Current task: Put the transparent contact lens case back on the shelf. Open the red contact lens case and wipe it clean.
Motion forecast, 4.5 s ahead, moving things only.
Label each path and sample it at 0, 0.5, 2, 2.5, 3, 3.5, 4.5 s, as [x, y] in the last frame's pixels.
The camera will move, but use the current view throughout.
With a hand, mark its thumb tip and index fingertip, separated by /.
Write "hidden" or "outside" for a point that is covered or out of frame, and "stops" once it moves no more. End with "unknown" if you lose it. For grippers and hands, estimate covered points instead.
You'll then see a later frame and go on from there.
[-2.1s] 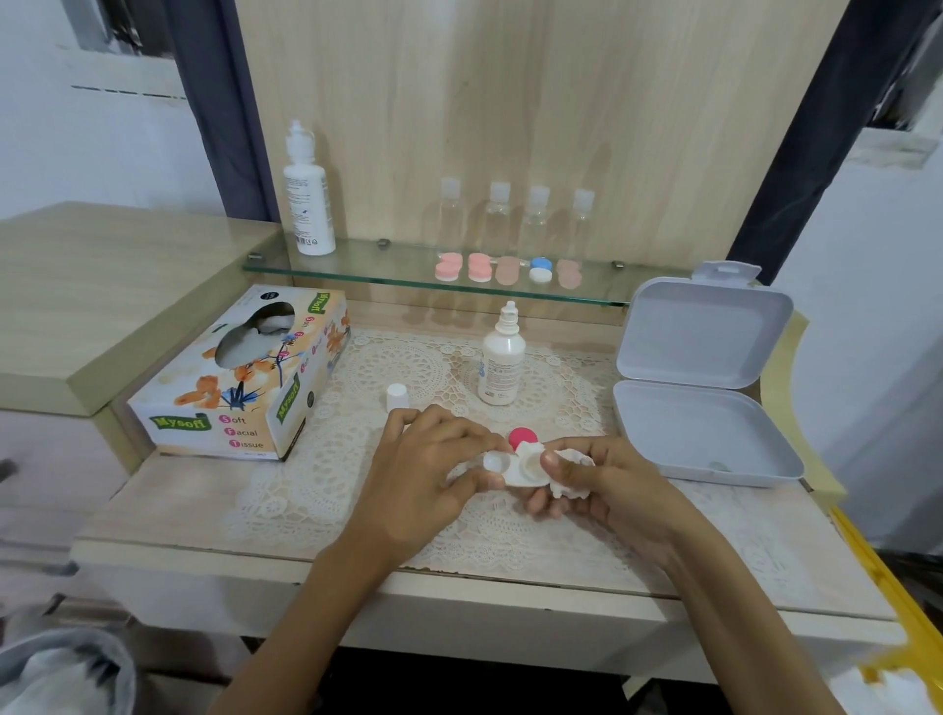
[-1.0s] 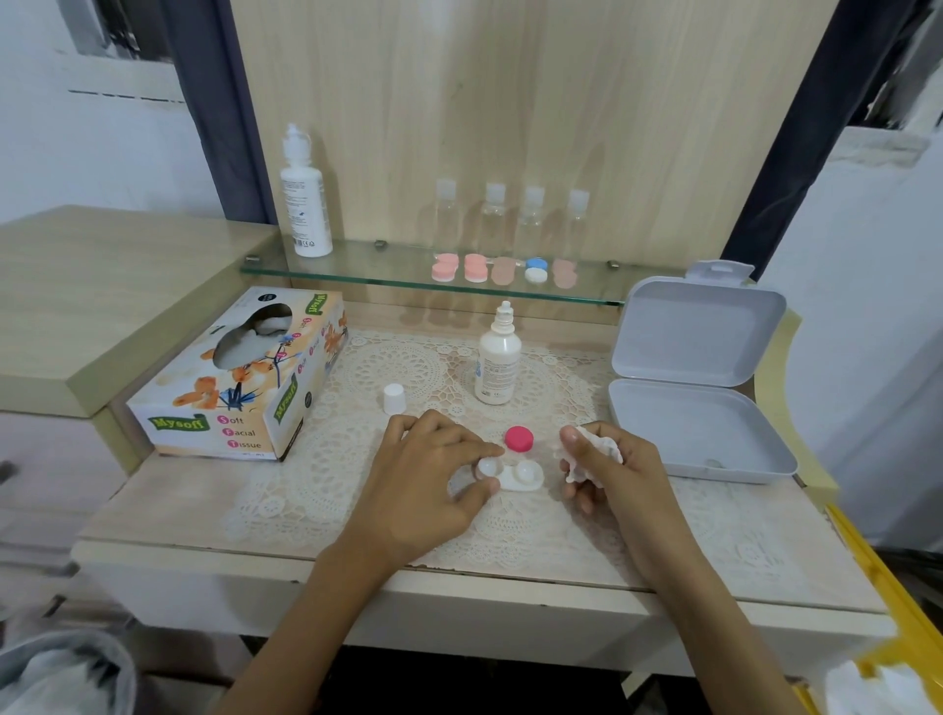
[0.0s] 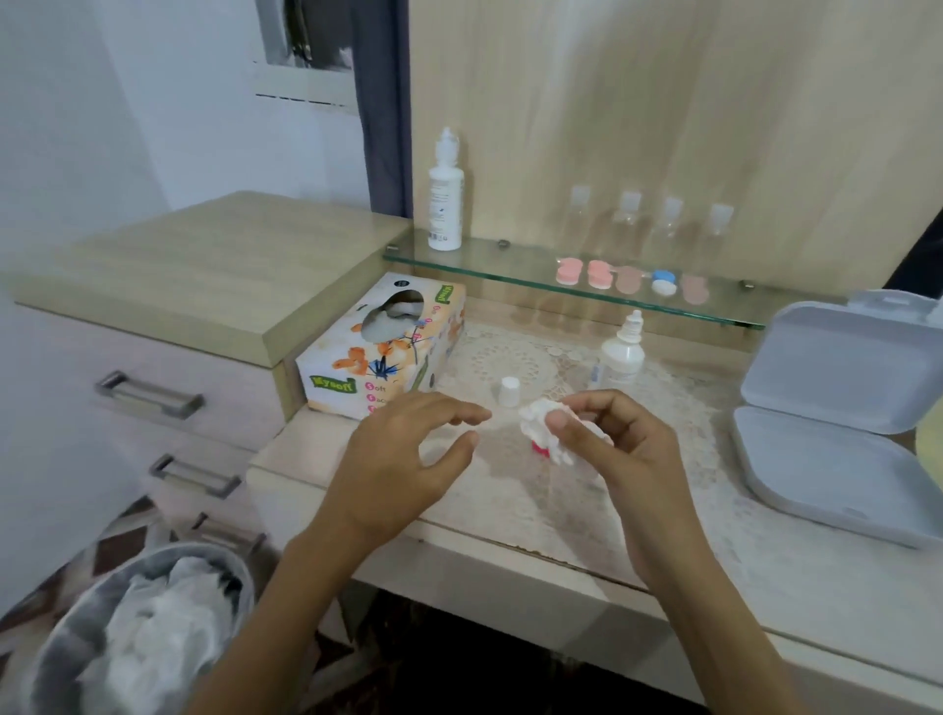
crumpled white tissue: [554, 429] [177, 500] hidden hidden hidden hidden hidden
small white solution bottle: [620, 358] [620, 358] [620, 358] [620, 358] [620, 358] [613, 368] [640, 423]
left hand: [477, 431]/[490, 411] [112, 468]/[133, 447] [239, 440]/[269, 430] [543, 435]/[559, 424] [619, 487]/[612, 449] [616, 481]/[609, 460] [615, 485]/[611, 459]
right hand: [551, 416]/[557, 412] [198, 504]/[186, 490] [303, 465]/[278, 448] [604, 434]/[587, 418] [671, 435]/[661, 413] [583, 388]/[605, 356] [651, 407]/[643, 392]

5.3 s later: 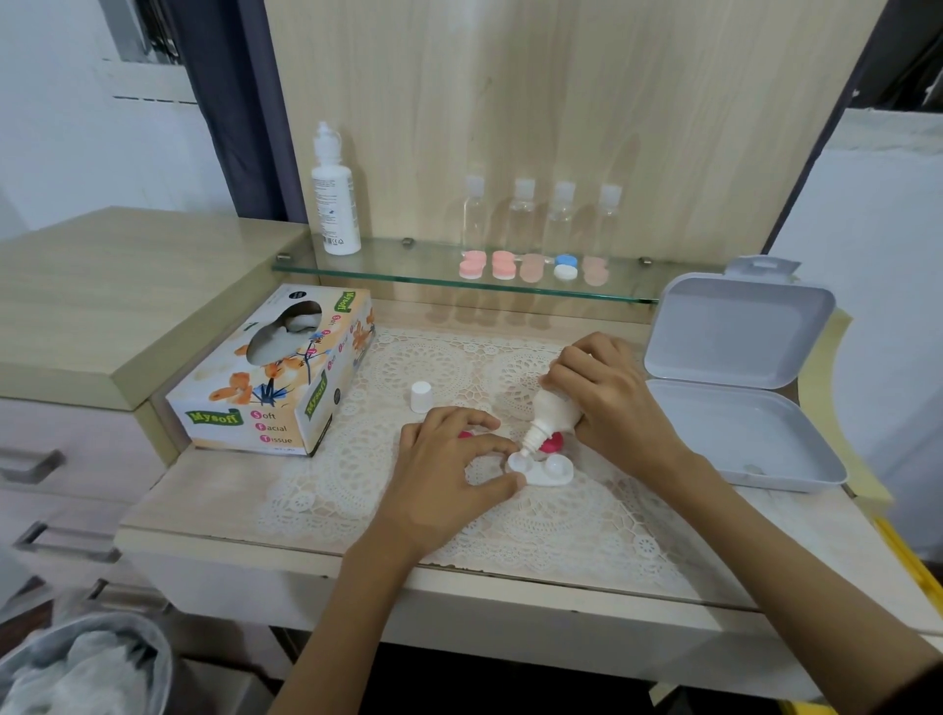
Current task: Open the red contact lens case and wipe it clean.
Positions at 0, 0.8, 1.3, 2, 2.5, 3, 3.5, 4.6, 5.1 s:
red lens case cap: [466, 435] [466, 435] [466, 435] [466, 435] [466, 435] [466, 435] [466, 435] [466, 448] [503, 443]
small white solution bottle: [554, 413] [554, 414] [579, 408] [588, 413] [589, 414] [588, 404] [524, 362] [500, 365] [500, 365]
left hand: [529, 479]/[526, 452] [530, 480]/[527, 452] [529, 480]/[525, 454] [529, 479]/[526, 452] [530, 479]/[526, 453] [529, 481]/[525, 454] [529, 478]/[526, 451] [491, 466]/[500, 422] [517, 448]/[521, 425]
right hand: [564, 389]/[553, 379] [563, 388]/[552, 384] [593, 398]/[573, 377] [599, 394]/[586, 382] [599, 395]/[588, 384] [584, 425]/[577, 382] [501, 392]/[521, 353] [544, 490]/[543, 450] [542, 487]/[542, 451]

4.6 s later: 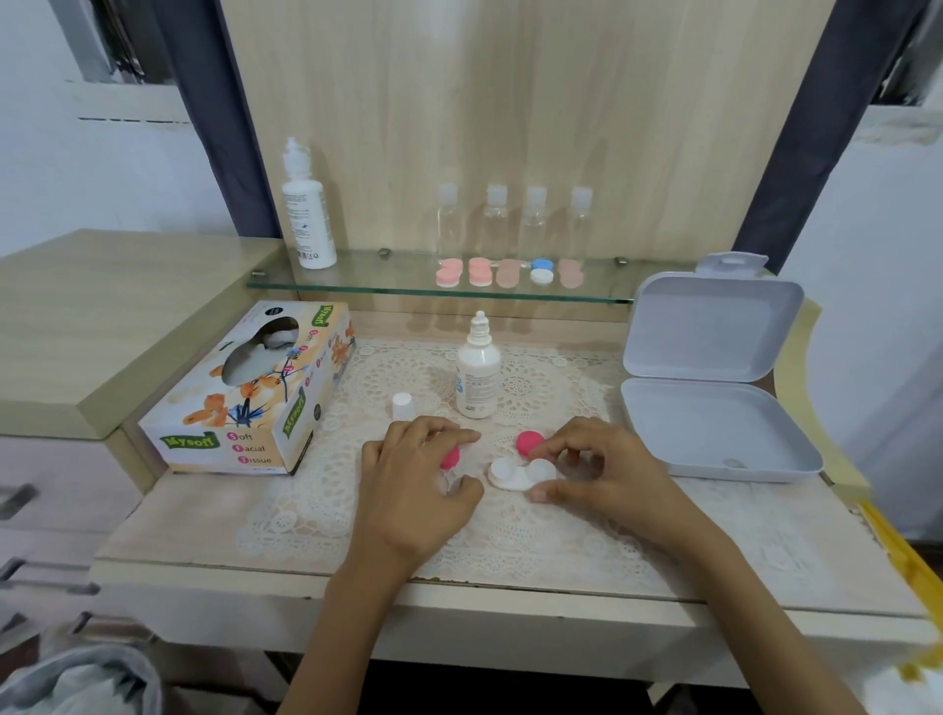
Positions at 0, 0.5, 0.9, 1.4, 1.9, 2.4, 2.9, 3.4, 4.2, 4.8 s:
red lens case cap: [449, 457] [486, 450] [502, 469] stops
red lens case cap: [529, 442] [529, 442] [529, 442] [529, 442] [529, 442] [529, 442] [529, 442] [529, 442] [534, 446] [540, 471]
left hand: [473, 475]/[482, 430] [497, 455]/[501, 431] [517, 477]/[520, 461] [515, 474]/[524, 464] [522, 483]/[516, 423] [521, 477]/[516, 423] [520, 473]/[515, 423] [521, 479]/[519, 453] stops
right hand: [527, 496]/[525, 456] [525, 493]/[524, 456] [526, 493]/[522, 456] [525, 492]/[522, 454] [525, 492]/[520, 454] [526, 491]/[522, 455] [525, 489]/[523, 454] [525, 490]/[522, 454] [547, 454]/[511, 439] [551, 482]/[522, 468]

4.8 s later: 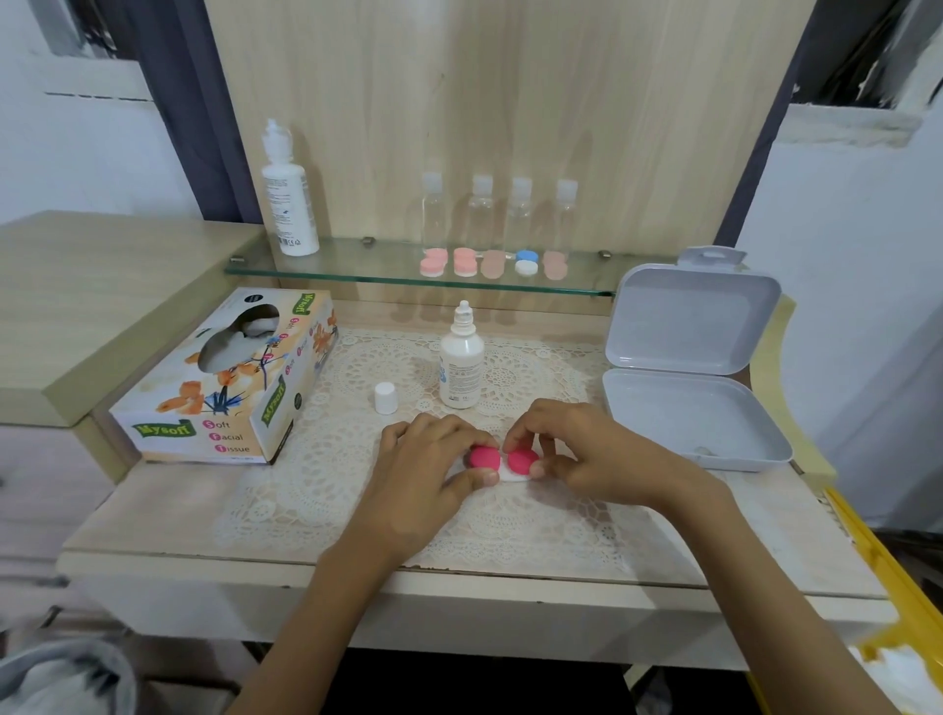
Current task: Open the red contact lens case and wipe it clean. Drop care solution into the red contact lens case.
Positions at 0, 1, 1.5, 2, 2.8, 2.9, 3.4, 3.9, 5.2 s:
white contact lens case base: [504, 469] [504, 469] [502, 468] [503, 469] [503, 467] [504, 467] [509, 466] [551, 329] [585, 272]
red lens case cap: [483, 458] [484, 459] [483, 459] [484, 459] [483, 458] [483, 459] [497, 448] [545, 312] [581, 260]
red lens case cap: [522, 460] [522, 461] [521, 462] [522, 463] [522, 463] [523, 463] [524, 473] [559, 338] [586, 272]
left hand: [504, 467]/[503, 440] [502, 467]/[503, 442] [502, 467]/[504, 442] [504, 468]/[503, 442] [507, 469]/[501, 440] [505, 468]/[504, 441] [493, 464]/[496, 423] [489, 465]/[482, 404] [488, 460]/[486, 401]
right hand: [532, 471]/[504, 457] [501, 483]/[507, 443] [505, 484]/[503, 438] [512, 483]/[505, 444] [508, 478]/[514, 459] [510, 478]/[510, 458] [520, 490]/[514, 462] [549, 355]/[553, 333] [592, 261]/[601, 243]

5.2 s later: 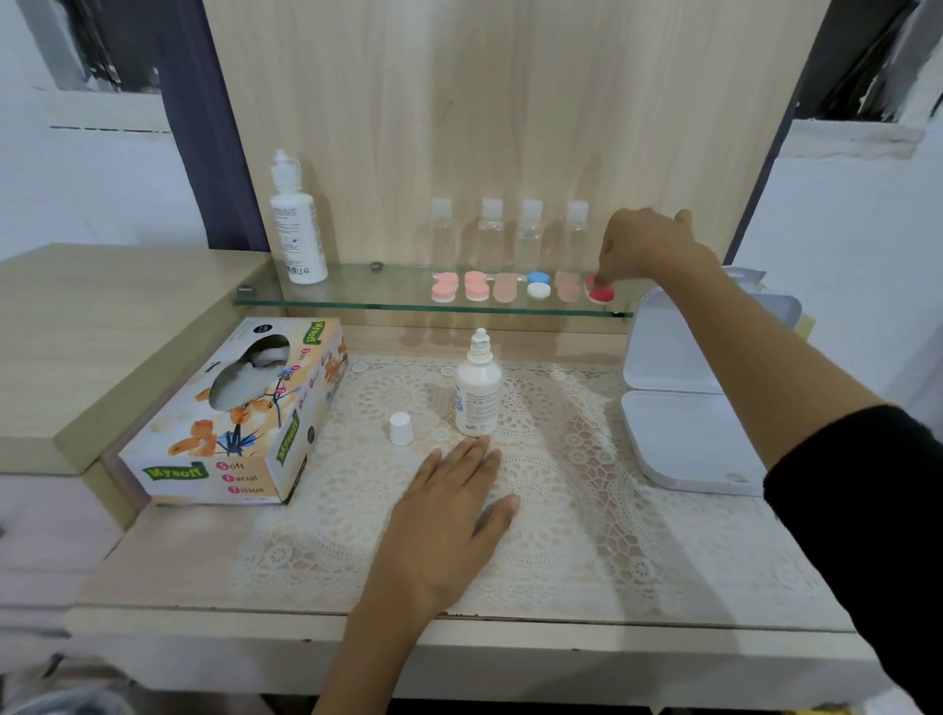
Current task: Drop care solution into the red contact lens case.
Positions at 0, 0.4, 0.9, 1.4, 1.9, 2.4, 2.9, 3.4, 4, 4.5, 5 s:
small white bottle cap: [401, 427] [401, 427] [401, 427] [399, 430] [416, 378] [482, 330] [480, 343] stops
left hand: [514, 496]/[505, 430] [514, 496]/[504, 435] [490, 474]/[503, 453] [415, 433]/[417, 378] [426, 385]/[412, 355] [492, 336]/[488, 307] [482, 352]/[485, 324] [477, 352]/[501, 325] [474, 353]/[497, 324] [488, 350]/[480, 305] [432, 451]/[403, 401]
right hand: [606, 283]/[615, 264] [492, 340]/[511, 298] [466, 413]/[481, 368] [463, 425]/[478, 384] stops

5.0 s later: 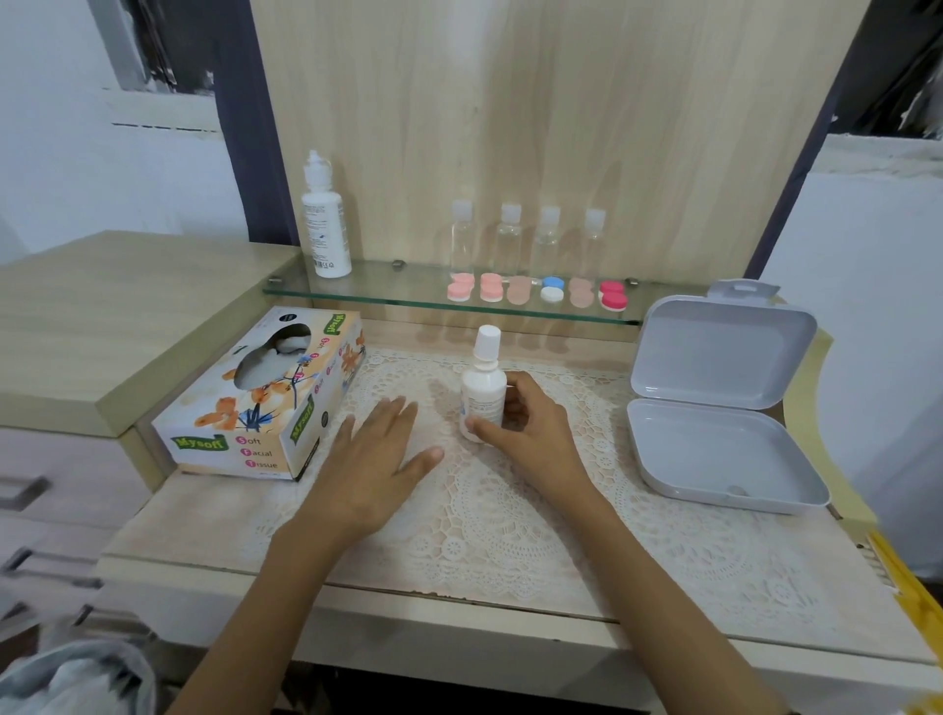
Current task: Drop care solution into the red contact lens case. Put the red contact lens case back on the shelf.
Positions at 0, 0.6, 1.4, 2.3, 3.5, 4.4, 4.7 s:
small white solution bottle: [483, 395] [448, 353] [389, 238] stops
small white bottle cap: [488, 343] [448, 301] [387, 185] stops
fresh white tissue: [273, 364] [273, 364] [273, 364] [273, 364] hidden [295, 356] [298, 341]
left hand: [436, 443]/[413, 393] [426, 457]/[400, 401] [423, 457]/[405, 443] [409, 451]/[399, 395] [315, 330]/[342, 326] [273, 358]/[265, 362] [257, 317]/[258, 315]
right hand: [468, 420]/[485, 382] [429, 384]/[455, 345] [376, 259]/[402, 240] [377, 295]/[405, 238] [472, 465]/[481, 414] stops

